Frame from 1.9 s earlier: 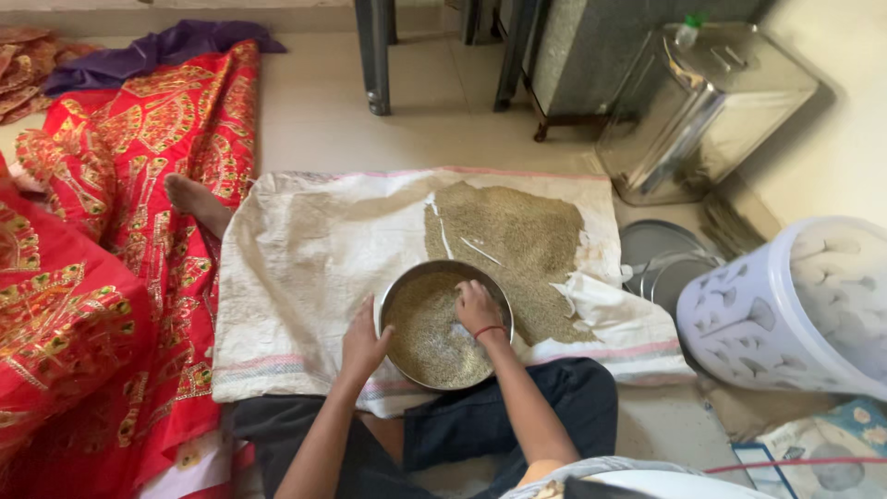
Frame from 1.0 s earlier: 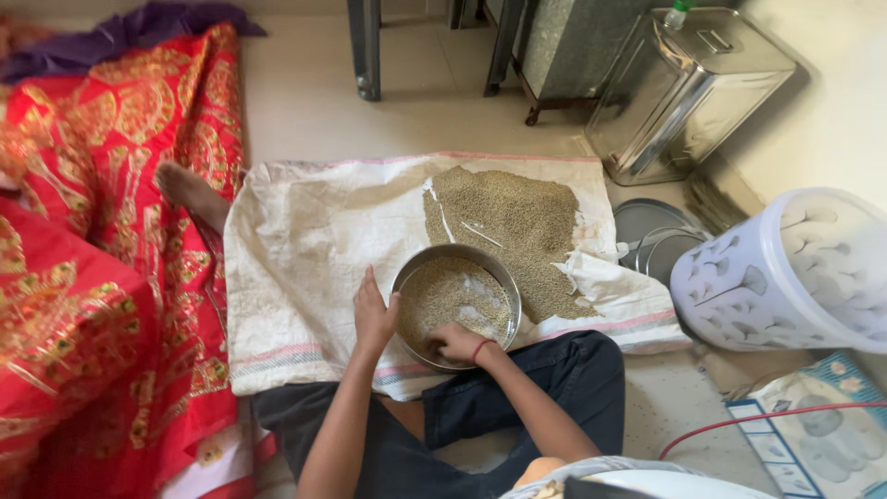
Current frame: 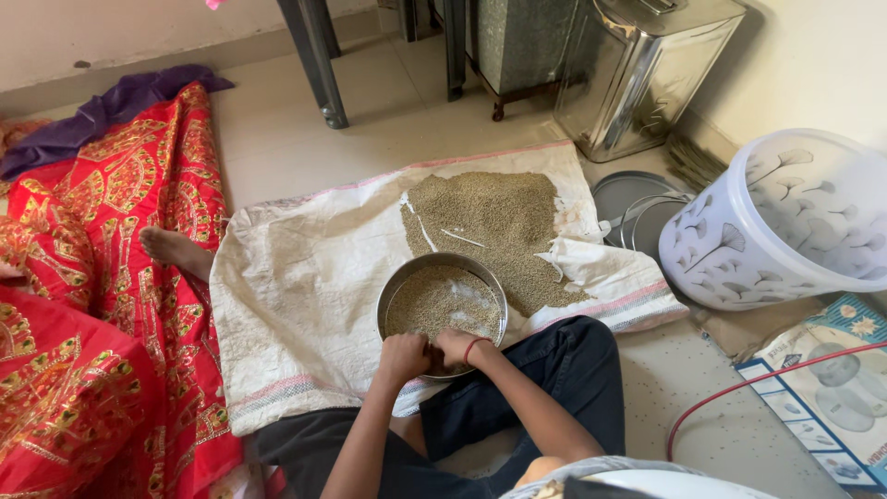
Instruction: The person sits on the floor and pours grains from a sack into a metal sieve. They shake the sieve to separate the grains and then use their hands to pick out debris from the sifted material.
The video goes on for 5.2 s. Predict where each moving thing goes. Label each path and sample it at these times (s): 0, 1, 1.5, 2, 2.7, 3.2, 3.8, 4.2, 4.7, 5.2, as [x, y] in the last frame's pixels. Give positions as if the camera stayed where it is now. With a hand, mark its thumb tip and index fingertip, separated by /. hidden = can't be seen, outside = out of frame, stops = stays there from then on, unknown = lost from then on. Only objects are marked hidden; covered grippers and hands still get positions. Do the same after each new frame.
left hand: [427, 350]/[420, 351] [378, 308]/[357, 287] [376, 308]/[359, 285] [369, 310]/[356, 289] [371, 309]/[359, 291] [370, 304]/[361, 291] [389, 342]/[370, 320] [314, 433]/[297, 414] [338, 428]/[302, 399] [334, 423]/[297, 395]
right hand: [450, 363]/[444, 355] [437, 282]/[439, 260] [393, 313]/[379, 313] [409, 355]/[406, 362] [469, 322]/[468, 319] [425, 358]/[421, 351] [431, 327]/[429, 327] [416, 344]/[426, 343] [416, 363]/[420, 355] [424, 323]/[422, 310]

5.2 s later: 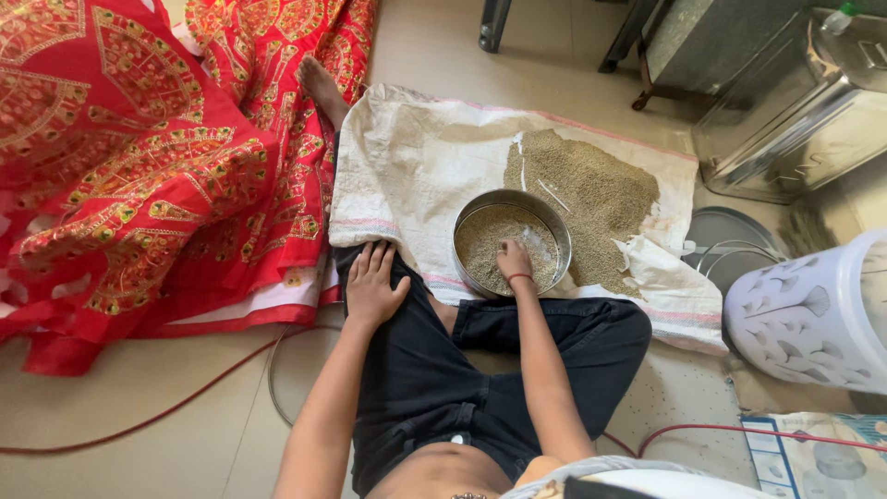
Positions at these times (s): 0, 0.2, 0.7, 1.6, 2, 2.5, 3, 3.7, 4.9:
left hand: [406, 278]/[389, 242] [406, 279]/[389, 243] [410, 279]/[394, 244] [421, 285]/[428, 262] [477, 256]/[482, 247] [506, 269]/[508, 266] [487, 259]/[486, 250] [517, 282]/[514, 277] [447, 228]/[439, 215]
right hand: [499, 248]/[501, 238] [477, 257]/[466, 254] [484, 279]/[473, 278] [503, 250]/[499, 243] [496, 262]/[488, 261] [581, 251]/[586, 248] [563, 248]/[574, 249] [567, 248]/[578, 252] [553, 258]/[561, 235]

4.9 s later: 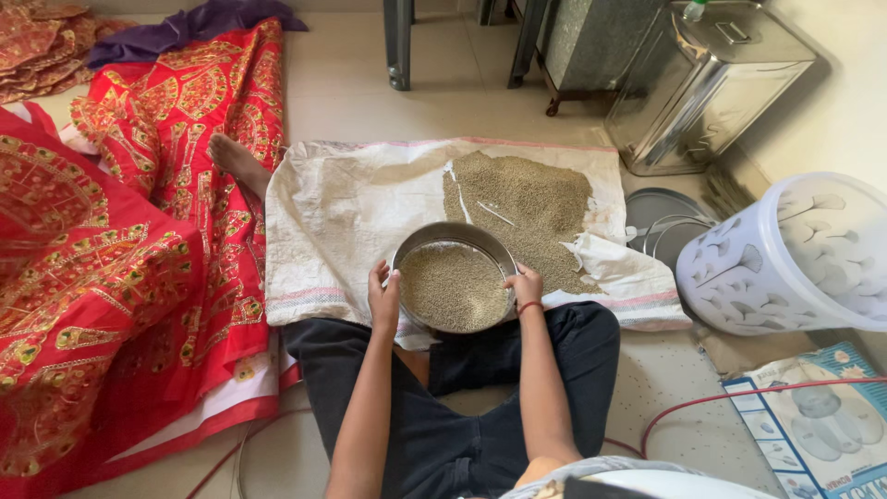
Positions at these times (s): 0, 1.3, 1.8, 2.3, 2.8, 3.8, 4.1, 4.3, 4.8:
round metal sieve with grains: [453, 279] [451, 271] [440, 273] [435, 270] [451, 275] [455, 282] [458, 272] [457, 282] [448, 284]
left hand: [394, 273]/[384, 261] [347, 276]/[349, 268] [361, 272]/[359, 264] [366, 273]/[366, 263] [364, 274]/[363, 265] [370, 267]/[375, 257] [377, 267]/[376, 258] [407, 282]/[391, 263] [393, 292]/[393, 263]

